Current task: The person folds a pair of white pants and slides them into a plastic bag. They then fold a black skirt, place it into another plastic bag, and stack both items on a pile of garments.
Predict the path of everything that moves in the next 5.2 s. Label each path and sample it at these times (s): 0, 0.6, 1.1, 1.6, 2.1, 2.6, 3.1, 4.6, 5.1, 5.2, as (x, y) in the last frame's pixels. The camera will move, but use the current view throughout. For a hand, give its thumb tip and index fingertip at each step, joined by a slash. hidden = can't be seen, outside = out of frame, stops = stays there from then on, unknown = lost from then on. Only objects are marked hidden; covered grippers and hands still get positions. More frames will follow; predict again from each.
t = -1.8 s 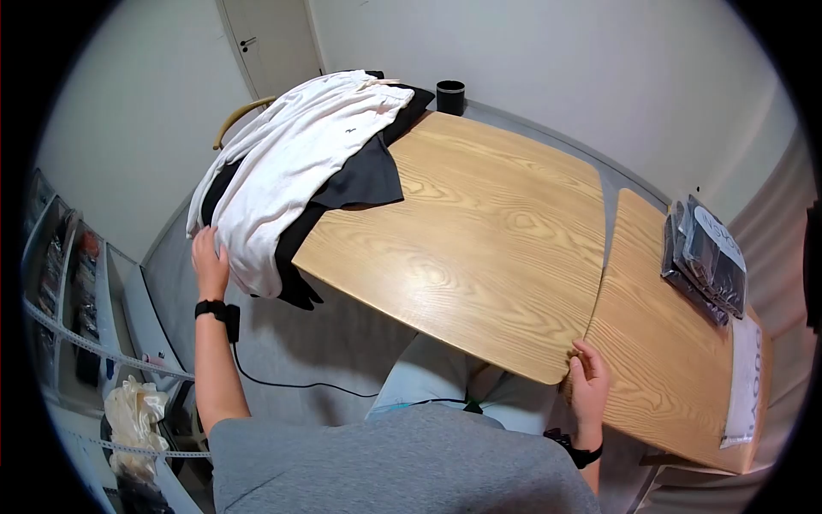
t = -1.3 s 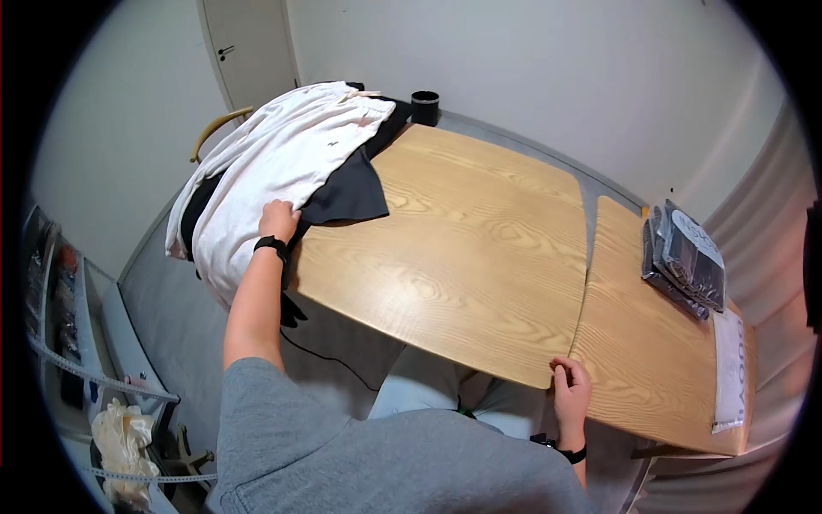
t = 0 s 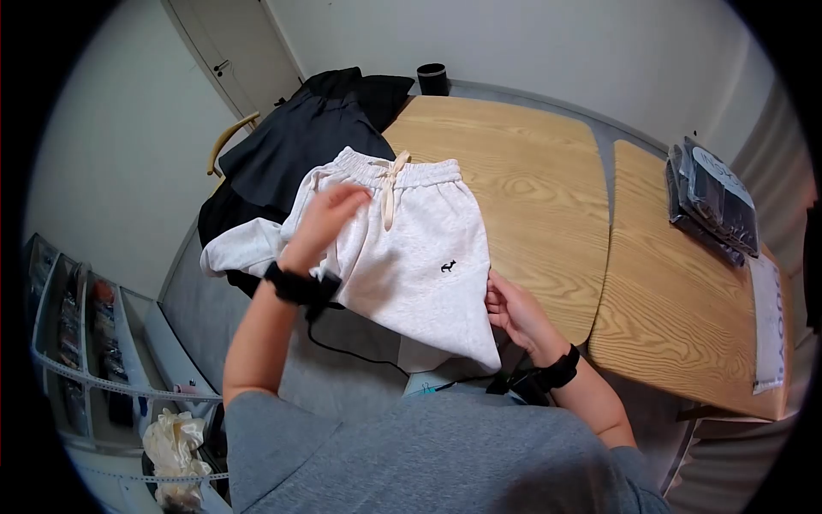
white drawstring pants: (398, 257) (404, 251) (306, 260) (268, 311) (308, 338) (331, 282) (356, 259) (310, 283) (223, 322) (213, 334)
left hand: (366, 196)/(371, 196) (352, 168)/(339, 160) (166, 256)/(152, 233) (125, 346)/(114, 325) (184, 358)/(188, 326) (209, 265)/(211, 255) (271, 227)/(270, 224) (228, 264)/(215, 246) (121, 333)/(105, 323) (115, 353)/(100, 342)
right hand: (485, 277)/(472, 286) (474, 314)/(470, 298) (369, 283)/(388, 232) (272, 260)/(262, 230) (343, 251)/(319, 233) (367, 178)/(357, 170) (330, 198)/(334, 200) (363, 274)/(354, 241) (328, 352)/(341, 326) (334, 347)/(344, 329)

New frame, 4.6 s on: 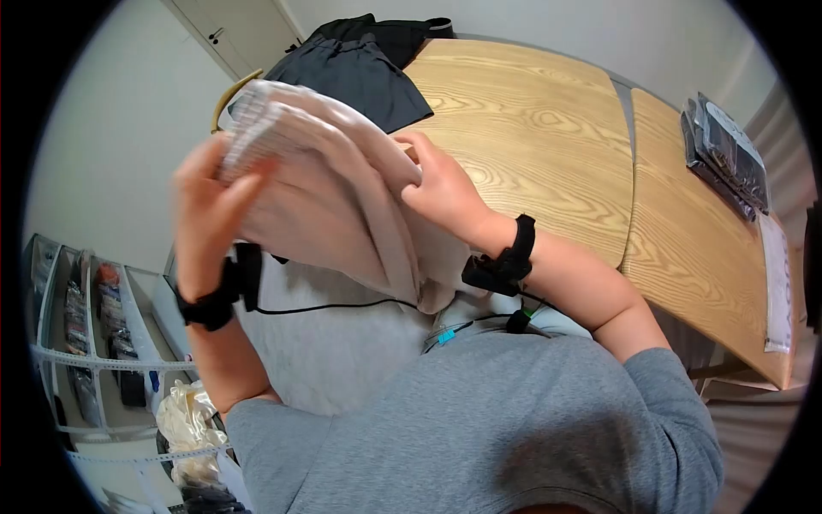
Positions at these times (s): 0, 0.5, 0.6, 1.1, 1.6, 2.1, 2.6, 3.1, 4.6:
white drawstring pants: (340, 206) (240, 260) (228, 274) (235, 291) (727, 104) (572, 169) (529, 194) (593, 159) (613, 211)
left hand: (264, 161)/(249, 145) (125, 257)/(106, 254) (117, 285)/(99, 281) (91, 402)/(97, 415) (213, 99)/(218, 75) (354, 87)/(362, 99) (322, 136)/(319, 151) (322, 138)/(319, 152) (425, 81)/(417, 82)
right hand: (408, 182)/(398, 148) (356, 284)/(369, 257) (362, 279)/(371, 261) (351, 196)/(335, 196) unknown

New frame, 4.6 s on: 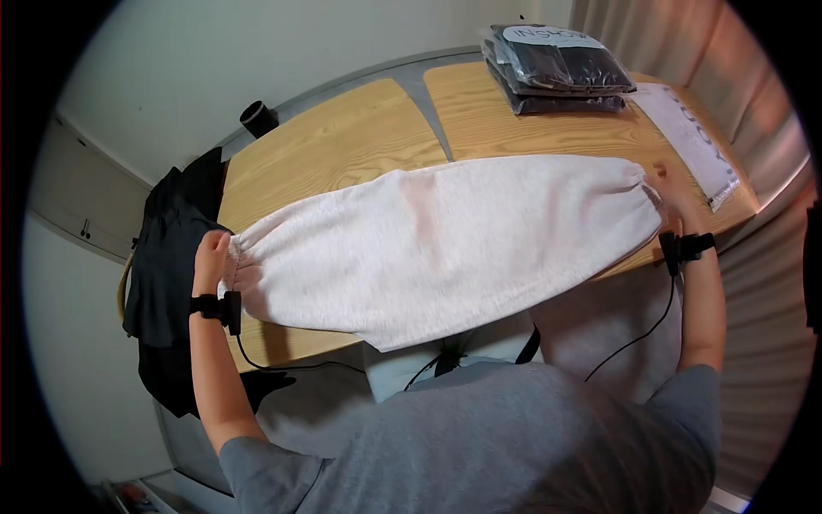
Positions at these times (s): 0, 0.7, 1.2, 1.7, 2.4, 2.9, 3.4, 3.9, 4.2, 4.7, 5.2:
white drawstring pants: (443, 244) (432, 246) (439, 241) (474, 226) (479, 218) (438, 243) (414, 242) (420, 238) (432, 244) (432, 247) (438, 220)
left hand: (227, 232)/(224, 234) (320, 192)/(317, 193) (314, 191)/(307, 191) (295, 252)/(275, 219) (300, 251)/(275, 221) (329, 274)/(315, 236) (380, 311)/(382, 300) (379, 314)/(380, 282) (353, 321)/(375, 296) (349, 323)/(371, 297) (338, 255)/(332, 256)
right hand: (645, 169)/(650, 168) (564, 160)/(573, 156) (575, 153)/(582, 151) (627, 150)/(635, 150) (654, 171)/(657, 164) (586, 218)/(590, 192) (446, 303)/(432, 284) (449, 289)/(440, 275) (483, 303)/(464, 259) (531, 285)/(515, 250) (523, 216)/(525, 209)

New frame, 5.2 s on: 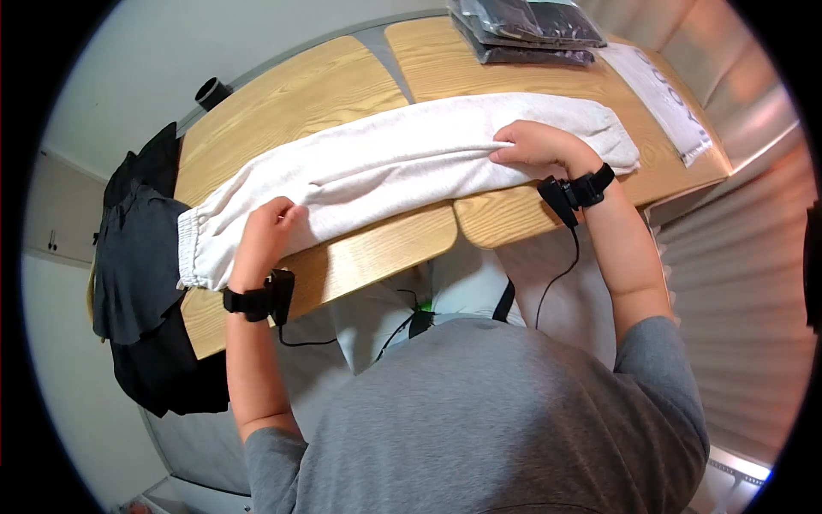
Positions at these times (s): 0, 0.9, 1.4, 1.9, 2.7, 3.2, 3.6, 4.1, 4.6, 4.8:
white drawstring pants: (405, 164) (373, 171) (380, 168) (432, 160) (431, 163) (428, 156) (434, 155) (390, 167) (315, 189) (315, 190)
left hand: (299, 209)/(293, 211) (304, 218)/(298, 226) (359, 236)/(346, 202) (376, 244)/(363, 201) unknown
right hand: (495, 157)/(496, 151) (480, 153)/(498, 155) (481, 160)/(499, 161) (616, 139)/(628, 143) (624, 136)/(618, 135) (611, 135)/(603, 129) (618, 134)/(611, 125) (584, 65)/(577, 60) (362, 197)/(343, 158) (350, 207)/(331, 165)

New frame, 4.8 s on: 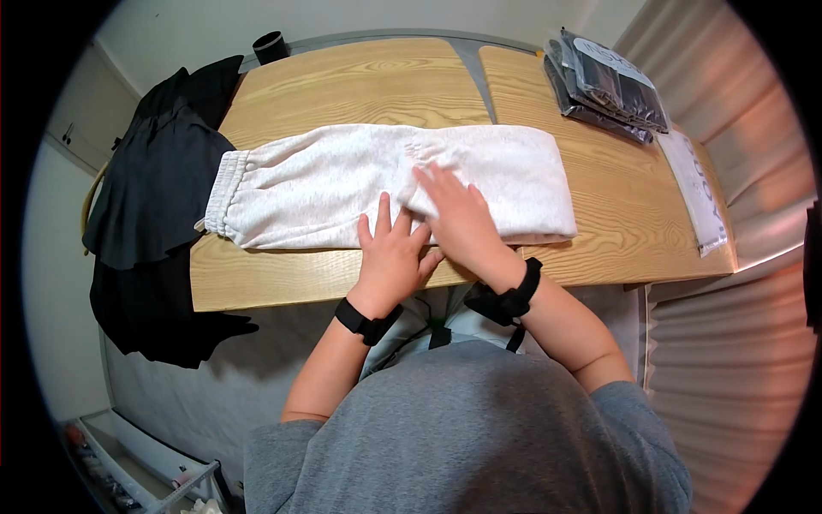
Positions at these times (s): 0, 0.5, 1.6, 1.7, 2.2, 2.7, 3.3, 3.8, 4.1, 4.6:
white drawstring pants: (392, 180) (392, 180) (390, 183) (392, 180) (542, 188) (518, 178) (501, 169) (491, 185) (514, 184) (514, 184)
left hand: (435, 250)/(428, 219) (436, 251)/(430, 214) (213, 183)/(226, 179) (202, 155)/(222, 144) (557, 136)/(541, 128) (411, 234)/(453, 191) (395, 223)/(436, 179) (412, 237)/(444, 188) (427, 243)/(445, 183) (435, 253)/(452, 186)
right hand: (427, 210)/(424, 163) (522, 209)/(526, 179) (419, 230)/(410, 186) (420, 230)/(413, 185) (420, 233)/(420, 213) (524, 227)/(519, 219) (569, 167)/(555, 167) (546, 199)/(547, 170) (608, 194)/(605, 167) (708, 227)/(707, 226)

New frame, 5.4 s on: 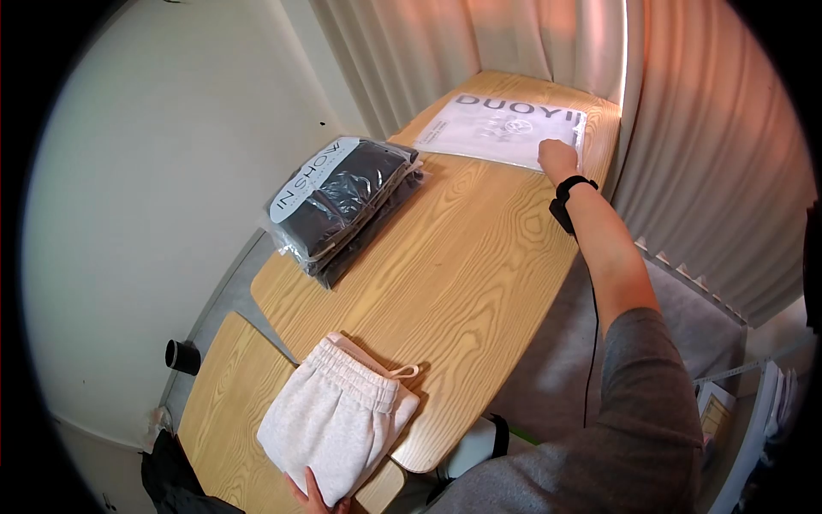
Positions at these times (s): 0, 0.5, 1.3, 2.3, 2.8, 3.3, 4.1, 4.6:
white drawstring pants: (338, 418) (338, 418) (338, 418) (338, 418) (338, 418) (338, 418) (336, 412) (361, 390)
clear plastic bag with round logo: (505, 131) (502, 131) (498, 146) (338, 399) (339, 399) (318, 397) (290, 439) (295, 449)
left hand: (350, 500)/(304, 470) (347, 499)/(304, 469) (344, 494)/(304, 466) (302, 499)/(298, 484) (298, 483)/(294, 459) (283, 483)/(256, 451) (255, 499)/(231, 476) (267, 513)/(246, 494)
right hand: (545, 151)/(546, 152) (529, 163)/(532, 154) (463, 130)/(452, 136) (317, 485)/(294, 480) (313, 457)/(298, 449) (350, 390)/(332, 372) (352, 371)/(375, 373) (407, 352)/(399, 343)

